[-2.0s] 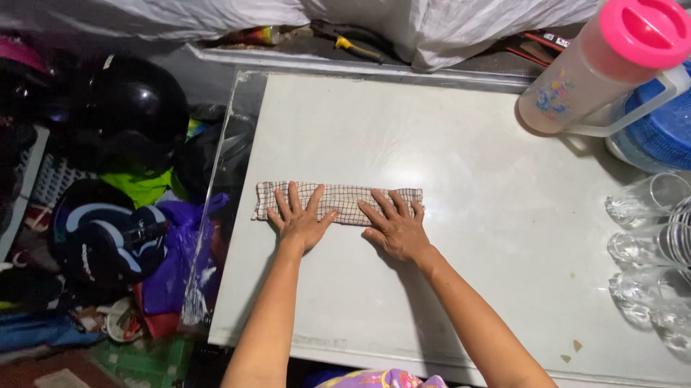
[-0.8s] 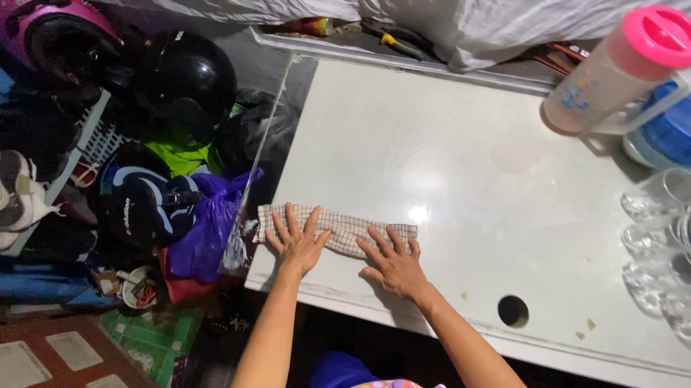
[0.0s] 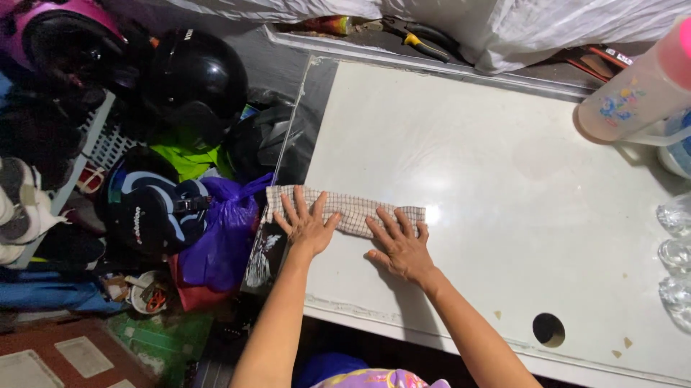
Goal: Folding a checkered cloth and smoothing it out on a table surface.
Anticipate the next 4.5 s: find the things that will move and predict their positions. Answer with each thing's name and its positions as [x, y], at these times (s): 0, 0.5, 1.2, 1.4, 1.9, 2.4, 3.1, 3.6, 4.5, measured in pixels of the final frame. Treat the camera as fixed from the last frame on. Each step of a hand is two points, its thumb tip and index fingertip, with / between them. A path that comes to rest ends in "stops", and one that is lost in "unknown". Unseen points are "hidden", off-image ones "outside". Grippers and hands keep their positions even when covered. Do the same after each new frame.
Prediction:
brown and white checkered cloth: [345, 212] [328, 255] [346, 185] [351, 158] [365, 115] [367, 131] [366, 247] [366, 234] [396, 112]
left hand: [337, 216]/[323, 193] [321, 259]/[303, 232] [343, 185]/[324, 160] [348, 159]/[330, 134] [362, 113]/[348, 90] [362, 133]/[350, 111] [364, 257]/[345, 226] [365, 242]/[346, 210] [393, 117]/[378, 93]
right hand: [368, 253]/[370, 220] [359, 303]/[355, 267] [367, 222]/[368, 194] [370, 195]/[371, 170] [382, 144]/[386, 123] [383, 163]/[390, 138] [395, 291]/[396, 256] [393, 272]/[395, 240] [414, 136]/[419, 117]

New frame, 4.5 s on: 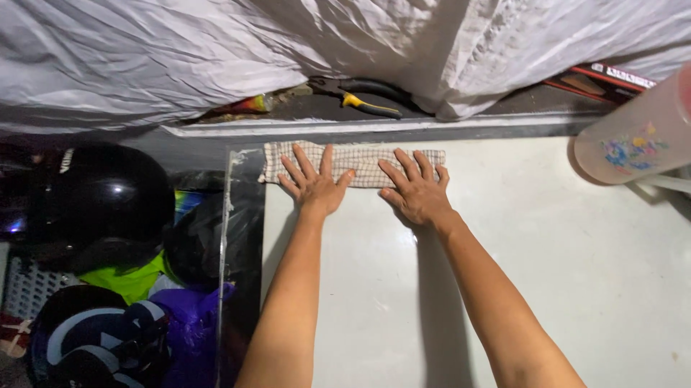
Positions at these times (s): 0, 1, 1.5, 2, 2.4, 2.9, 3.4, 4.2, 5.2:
brown and white checkered cloth: [354, 166] [401, 383] [414, 371] [418, 211] [421, 163] [443, 238] [480, 383] [475, 241] [517, 300]
left hand: [352, 173]/[327, 145] outside/[365, 354] outside/[380, 340] [420, 221]/[389, 186] [423, 171]/[394, 144] [445, 254]/[412, 218] outside/[446, 360] [477, 253]/[447, 219] [520, 320]/[495, 275]
right hand: [382, 193]/[382, 164] outside/[437, 379] outside/[447, 361] [450, 238]/[448, 207] [451, 184]/[449, 159] [477, 264]/[474, 233] outside/[513, 369] [507, 266]/[504, 234] [545, 327]/[551, 291]

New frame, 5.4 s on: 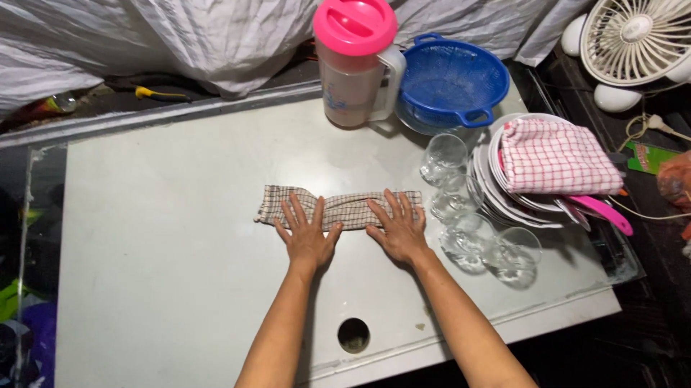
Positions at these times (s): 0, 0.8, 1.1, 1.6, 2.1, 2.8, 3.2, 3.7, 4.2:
brown and white checkered cloth: [341, 210] [364, 284] [405, 292] [435, 291] [334, 325] [329, 298] [337, 235] [351, 269] [344, 321]
left hand: [341, 227]/[320, 201] [365, 298]/[337, 268] [409, 311]/[381, 276] [411, 311]/[404, 284] [300, 343]/[291, 323] [319, 321]/[313, 288] [333, 252]/[324, 226] [342, 289]/[334, 260] [323, 355]/[320, 320]
right hand: [367, 232]/[370, 205] [401, 312]/[395, 278] [446, 315]/[441, 285] [466, 311]/[473, 281] [364, 349]/[370, 308] [364, 308]/[363, 277] [370, 241]/[369, 214] [383, 286]/[387, 254] [370, 338]/[381, 302]

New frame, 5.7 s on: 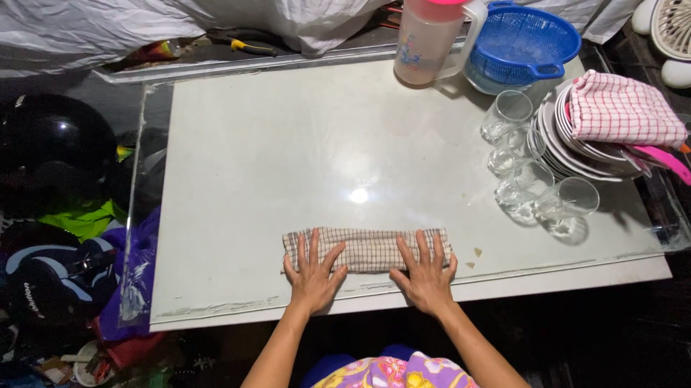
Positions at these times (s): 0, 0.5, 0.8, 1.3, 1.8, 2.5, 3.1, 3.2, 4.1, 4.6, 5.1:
brown and white checkered cloth: [367, 249] [362, 242] [357, 203] [357, 221] [358, 265] [353, 205] [361, 237] [362, 253] [360, 204] [371, 235] [379, 262]
left hand: [346, 269]/[342, 245] [354, 260]/[348, 232] [352, 216]/[344, 192] [349, 236]/[342, 212] [344, 289]/[339, 260] [355, 219]/[341, 192] [352, 261]/[343, 233] [352, 278]/[345, 248] [368, 218]/[365, 194] [377, 261]/[375, 233] [369, 281]/[364, 250]
right hand: [392, 274]/[400, 241] [379, 263]/[380, 233] [373, 221]/[374, 194] [378, 242]/[377, 214] [378, 291]/[377, 259] [368, 223]/[368, 197] [383, 262]/[382, 231] [384, 278]/[384, 246] [370, 214]/[370, 189] [392, 256]/[390, 229] [407, 275]/[413, 245]

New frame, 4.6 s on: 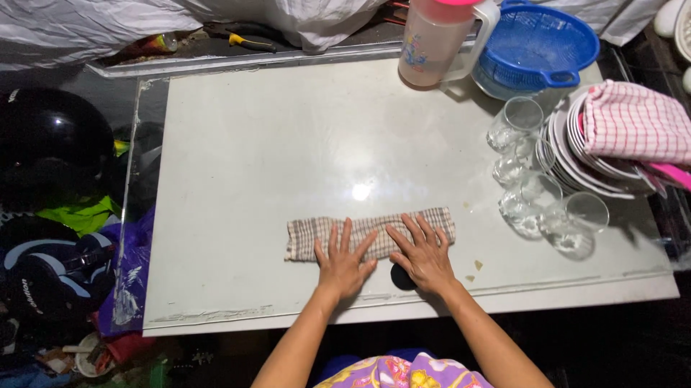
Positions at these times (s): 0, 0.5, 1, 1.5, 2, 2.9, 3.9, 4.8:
brown and white checkered cloth: [370, 235] [379, 262] [385, 203] [390, 208] [363, 268] [351, 198] [339, 267] [341, 241]
left hand: [376, 262]/[375, 233] [367, 282]/[362, 250] [376, 219]/[370, 193] [378, 228]/[373, 200] [342, 289]/[337, 264] [342, 215]/[333, 189] [341, 289]/[335, 258] [343, 264]/[337, 237]
right hand: [392, 257]/[390, 229] [407, 276]/[414, 246] [410, 214]/[419, 187] [416, 222]/[426, 191] [387, 287]/[401, 253] [358, 218]/[361, 188] [355, 293]/[352, 261] [358, 267]/[354, 235]

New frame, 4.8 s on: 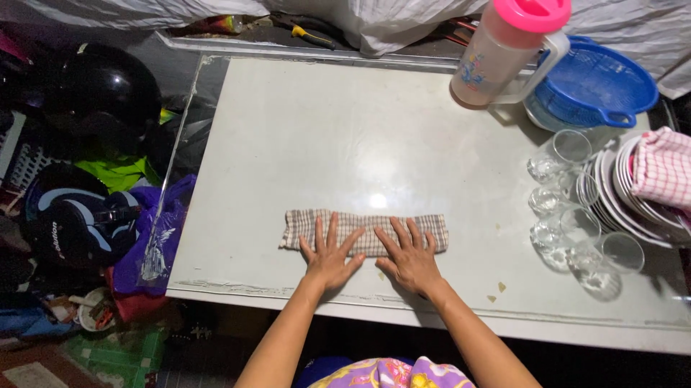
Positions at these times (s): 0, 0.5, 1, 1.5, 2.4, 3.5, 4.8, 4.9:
brown and white checkered cloth: [365, 234] [370, 272] [384, 205] [391, 220] [423, 210] [399, 265] [363, 250] [357, 259]
left hand: [364, 256]/[361, 229] [366, 295]/[368, 265] [383, 219]/[382, 198] [390, 239]/[387, 214] [421, 226]/[416, 199] [388, 286]/[388, 256] [349, 266]/[347, 240] [343, 275]/[340, 250]
right hand: [377, 263]/[378, 230] [383, 299]/[385, 268] [397, 226]/[400, 201] [405, 245]/[408, 217] [447, 226]/[457, 202] [413, 290]/[431, 261] [383, 274]/[391, 242] [377, 284]/[385, 252]

